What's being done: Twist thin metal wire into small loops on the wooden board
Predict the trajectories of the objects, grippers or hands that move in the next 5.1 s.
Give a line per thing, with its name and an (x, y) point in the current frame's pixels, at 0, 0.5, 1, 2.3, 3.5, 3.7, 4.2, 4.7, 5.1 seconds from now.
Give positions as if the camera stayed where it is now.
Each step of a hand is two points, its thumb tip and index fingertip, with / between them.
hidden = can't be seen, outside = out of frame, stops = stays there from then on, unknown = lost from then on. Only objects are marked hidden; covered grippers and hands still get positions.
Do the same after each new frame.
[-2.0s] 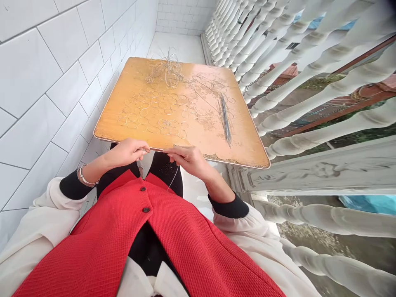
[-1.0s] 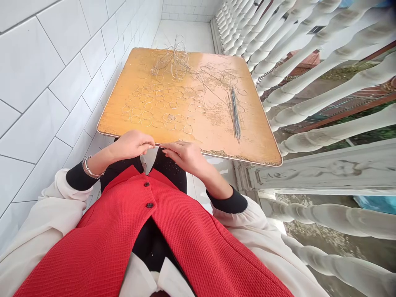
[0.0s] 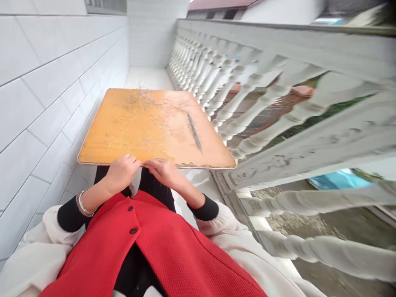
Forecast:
thin silver wire piece: (142, 165) (139, 165) (140, 167) (141, 158) (144, 160) (143, 160) (141, 157) (137, 152) (136, 154)
left hand: (137, 164)/(136, 168) (124, 161)/(125, 166) (121, 161)/(121, 166) (137, 161)/(136, 163) (143, 159)/(142, 161) (143, 160)/(142, 161) (142, 159)/(140, 161) (138, 156)/(136, 157) (135, 152)/(132, 155)
right hand: (147, 165)/(142, 165) (155, 165)/(150, 165) (158, 172)/(151, 171) (148, 159)/(145, 160) (143, 154)/(144, 155) (142, 154)/(143, 154) (139, 151)/(142, 154) stops

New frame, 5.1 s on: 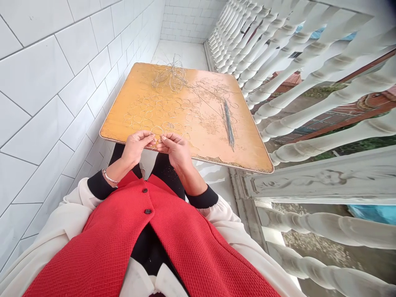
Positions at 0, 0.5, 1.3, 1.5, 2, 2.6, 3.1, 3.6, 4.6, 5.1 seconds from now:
thin silver wire piece: (157, 137) (158, 139) (160, 141) (159, 138) (160, 142) (158, 127) (145, 131) (150, 140) (150, 145) (149, 141)
left hand: (156, 135)/(153, 138) (159, 140)/(155, 140) (160, 147)/(157, 146) (159, 146)/(158, 144) (160, 144)/(158, 144) (155, 131)/(151, 129) (148, 117)/(143, 118) (145, 132)/(138, 130) (149, 148)/(147, 146) (150, 140)/(146, 137)
right hand: (160, 135)/(163, 137) (159, 139)/(162, 139) (161, 133)/(159, 128) (162, 134)/(157, 133) (163, 138)/(157, 135) (170, 129)/(166, 127) (141, 150)/(139, 152) (162, 143)/(163, 148) (153, 150)/(147, 148) (155, 150)/(154, 147)

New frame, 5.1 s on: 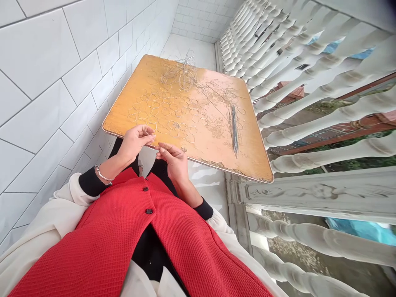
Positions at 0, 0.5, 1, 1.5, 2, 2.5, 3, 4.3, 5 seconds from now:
thin silver wire piece: (153, 139) (162, 136) (161, 138) (160, 139) (156, 135) (158, 147) (159, 153) (161, 153) (161, 150)
left hand: (155, 137)/(152, 134) (160, 142)/(162, 138) (159, 143)/(160, 136) (160, 142)/(158, 137) (153, 133)/(152, 135) (159, 137)/(156, 145) (156, 145)/(153, 153) (162, 148)/(162, 150) (163, 147)/(161, 152)
right hand: (159, 149)/(158, 144) (168, 147)/(161, 139) (163, 147)/(156, 143) (163, 148)/(154, 144) (165, 145)/(159, 140) (164, 146)/(158, 141) (160, 142)/(159, 134) (166, 142)/(164, 138) (165, 140)/(162, 138)

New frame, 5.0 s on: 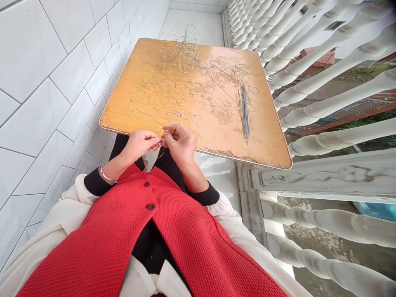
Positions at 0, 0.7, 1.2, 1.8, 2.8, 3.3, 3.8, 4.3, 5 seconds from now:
thin silver wire piece: (161, 143) (159, 138) (159, 137) (157, 138) (153, 131) (155, 129) (154, 128) (156, 130) (152, 134)
left hand: (163, 140)/(161, 145) (159, 138)/(156, 143) (158, 135)/(158, 140) (156, 135)/(155, 141) (154, 122)/(151, 128) (154, 132)/(153, 137) (153, 132)/(150, 140) (155, 134)/(154, 137) (151, 128)/(153, 134)
right hand: (165, 132)/(162, 130) (160, 131)/(161, 132) (160, 129)/(163, 130) (159, 126)/(161, 128) (158, 134)/(157, 139) (160, 134)/(153, 132) (162, 133)/(153, 132) (160, 133)/(156, 130) (154, 134)/(150, 137)

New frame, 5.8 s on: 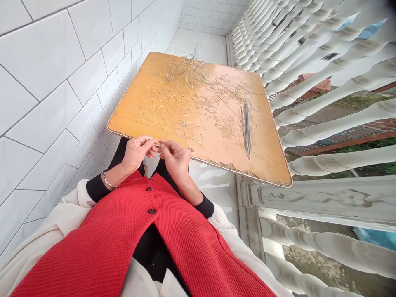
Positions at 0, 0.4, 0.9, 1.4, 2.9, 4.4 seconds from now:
left hand: (158, 138)/(157, 144) (160, 142)/(157, 149) (159, 149)/(156, 156) (155, 145)/(158, 148) (156, 143)/(152, 156) (155, 142)/(151, 155)

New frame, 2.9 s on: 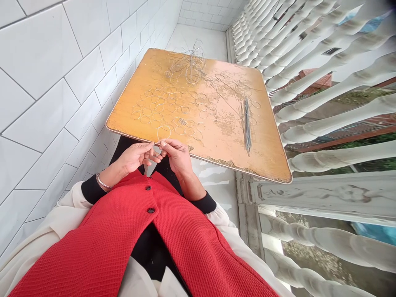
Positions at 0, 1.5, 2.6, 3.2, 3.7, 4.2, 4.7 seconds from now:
thin silver wire piece: (162, 140) (157, 150) (158, 150) (155, 153) (154, 155) (158, 144) (161, 146)
left hand: (155, 141)/(151, 155) (154, 140)/(150, 153) (160, 144)/(156, 148) (160, 154)/(156, 156) (159, 152)/(157, 152) (158, 143)/(155, 144) (159, 146)/(156, 146)
right hand: (160, 142)/(159, 144) (165, 138)/(160, 143) (161, 141)/(154, 144) (165, 142)/(156, 143) (163, 142)/(157, 145) (159, 147)/(159, 153) (165, 142)/(161, 147)

